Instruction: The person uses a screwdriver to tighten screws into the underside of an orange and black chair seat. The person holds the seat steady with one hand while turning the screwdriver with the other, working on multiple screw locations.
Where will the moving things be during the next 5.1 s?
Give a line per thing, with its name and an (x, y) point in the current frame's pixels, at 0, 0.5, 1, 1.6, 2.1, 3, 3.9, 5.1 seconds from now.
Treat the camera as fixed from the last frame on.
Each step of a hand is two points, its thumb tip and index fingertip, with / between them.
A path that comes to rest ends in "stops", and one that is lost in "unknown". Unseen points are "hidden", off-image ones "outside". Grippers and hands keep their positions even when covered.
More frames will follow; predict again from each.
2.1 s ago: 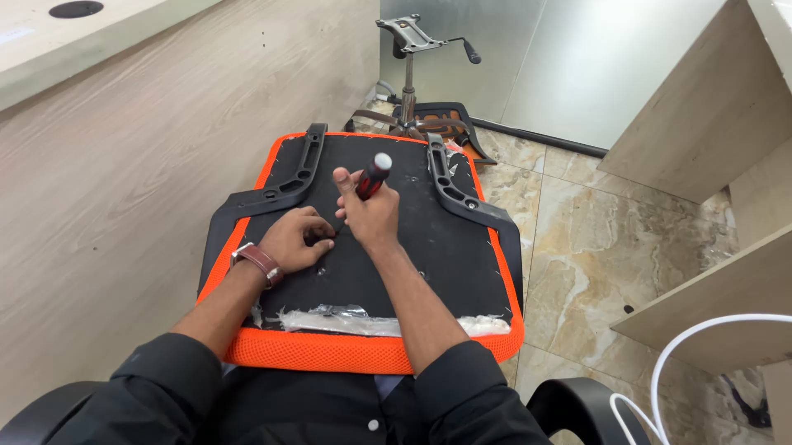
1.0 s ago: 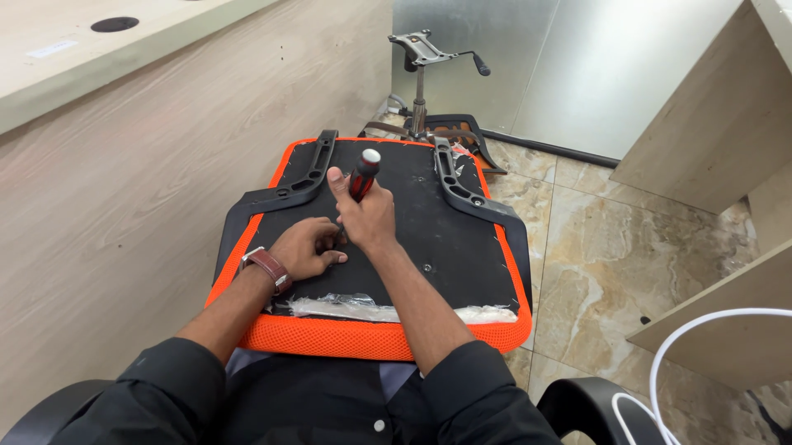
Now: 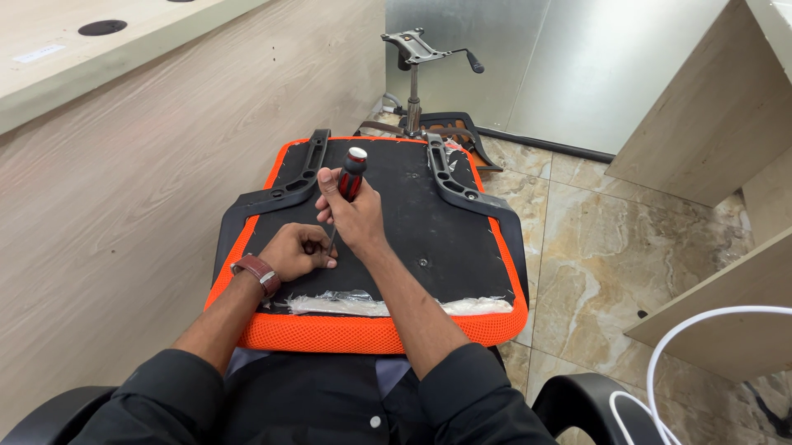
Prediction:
red and black screwdriver: (346, 193) (331, 185) (335, 188) (320, 193) (309, 196) (330, 193) (317, 188) (356, 191)
left hand: (333, 264)/(330, 257) (332, 262)/(323, 256) (332, 263)/(325, 256) (335, 263)/(332, 255) (329, 256)/(330, 247) (333, 259)/(322, 254) (333, 254)/(335, 246) (340, 250)/(338, 241)
right hand: (322, 172)/(324, 185) (301, 164)/(308, 174) (306, 173)/(315, 183) (285, 192)/(297, 198) (274, 195)/(291, 202) (303, 219)/(321, 188) (316, 206)/(317, 181) (335, 203)/(346, 211)

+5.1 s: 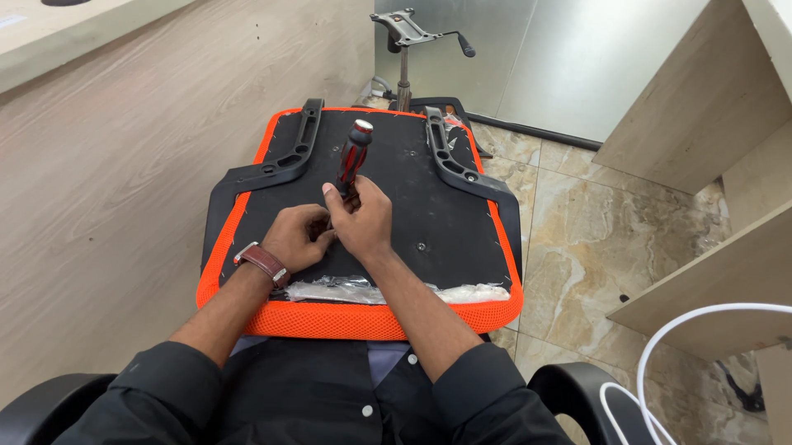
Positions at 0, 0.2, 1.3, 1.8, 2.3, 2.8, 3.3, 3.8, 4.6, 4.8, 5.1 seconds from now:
red and black screwdriver: (349, 174) (345, 171) (338, 173) (327, 172) (330, 171) (337, 169) (336, 171) (336, 175) (335, 170) (330, 165) (325, 160)
right hand: (328, 187)/(338, 196) (327, 184)/(340, 193) (321, 189)/(329, 195) (312, 189)/(327, 193) (313, 188)/(325, 192) (318, 182)/(329, 189) (320, 188)/(329, 177) (318, 190)/(332, 191) (317, 185)/(328, 157) (317, 182)/(323, 154) (311, 181)/(321, 156)

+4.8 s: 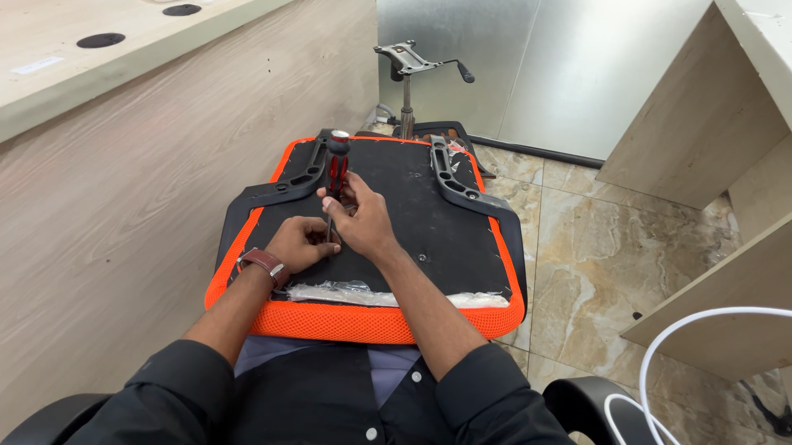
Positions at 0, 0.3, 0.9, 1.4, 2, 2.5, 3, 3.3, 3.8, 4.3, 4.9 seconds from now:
red and black screwdriver: (335, 184) (330, 180) (334, 181) (345, 185) (352, 185) (346, 184) stops
left hand: (335, 249)/(333, 245) (338, 247)/(334, 241) (335, 247)/(332, 240) (339, 248)/(330, 244) (333, 246)/(335, 240) (338, 249)/(323, 249) (331, 246)/(338, 229) (333, 248)/(328, 245) stops
right hand: (324, 200)/(329, 174) (318, 200)/(327, 176) (330, 198)/(332, 173) (334, 204)/(342, 177) (338, 199)/(344, 187) (337, 206)/(341, 178) (332, 199)/(341, 171) (319, 192)/(331, 182) (327, 200)/(335, 177) (321, 204)/(325, 191) (330, 200)/(338, 181)

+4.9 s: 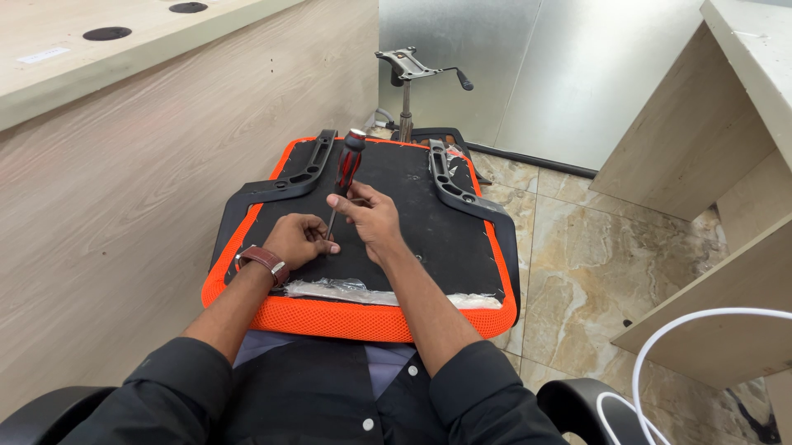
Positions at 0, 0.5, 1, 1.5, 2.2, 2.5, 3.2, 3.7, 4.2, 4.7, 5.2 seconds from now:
left hand: (337, 251)/(328, 244) (335, 242)/(324, 242) (335, 240)/(330, 234) (331, 240)/(333, 231) (339, 238)/(328, 237) (334, 232)/(338, 221) (333, 233)/(331, 227) (334, 237)/(329, 228) (334, 238)/(330, 230) (330, 242)/(335, 229) (333, 246)/(329, 234)
right hand: (329, 200)/(337, 182) (327, 192)/(332, 178) (316, 191)/(327, 169) (326, 189)/(333, 165) (334, 190)/(343, 172) (333, 190)/(345, 169) (319, 196)/(338, 172) (322, 195)/(346, 163) (324, 199)/(341, 172) (330, 199)/(341, 170) (322, 202)/(339, 176)

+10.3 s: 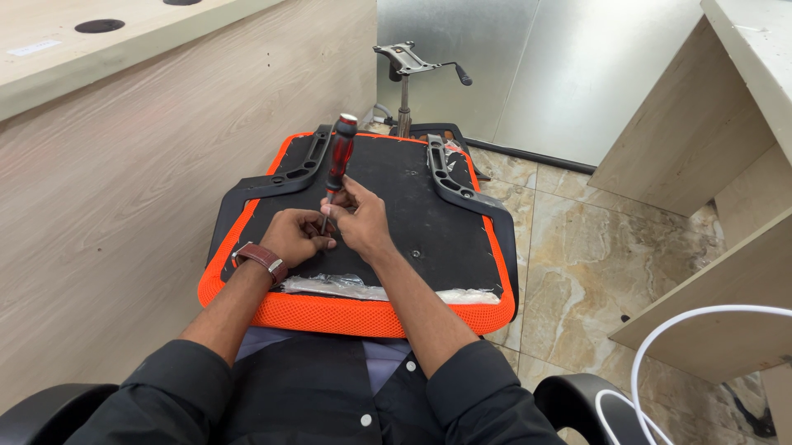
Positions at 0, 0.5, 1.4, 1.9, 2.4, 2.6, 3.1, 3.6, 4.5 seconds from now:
red and black screwdriver: (337, 173) (340, 174) (340, 176) (337, 173) (341, 172) (344, 173) (351, 174) (353, 176) (346, 176)
right hand: (323, 209)/(328, 180) (318, 211)/(328, 179) (316, 213)/(327, 180) (322, 210)/(326, 186) (324, 209)/(328, 182) (326, 210)/(335, 176) (331, 210)/(340, 185) (330, 210)/(341, 195) (328, 185)/(343, 167)

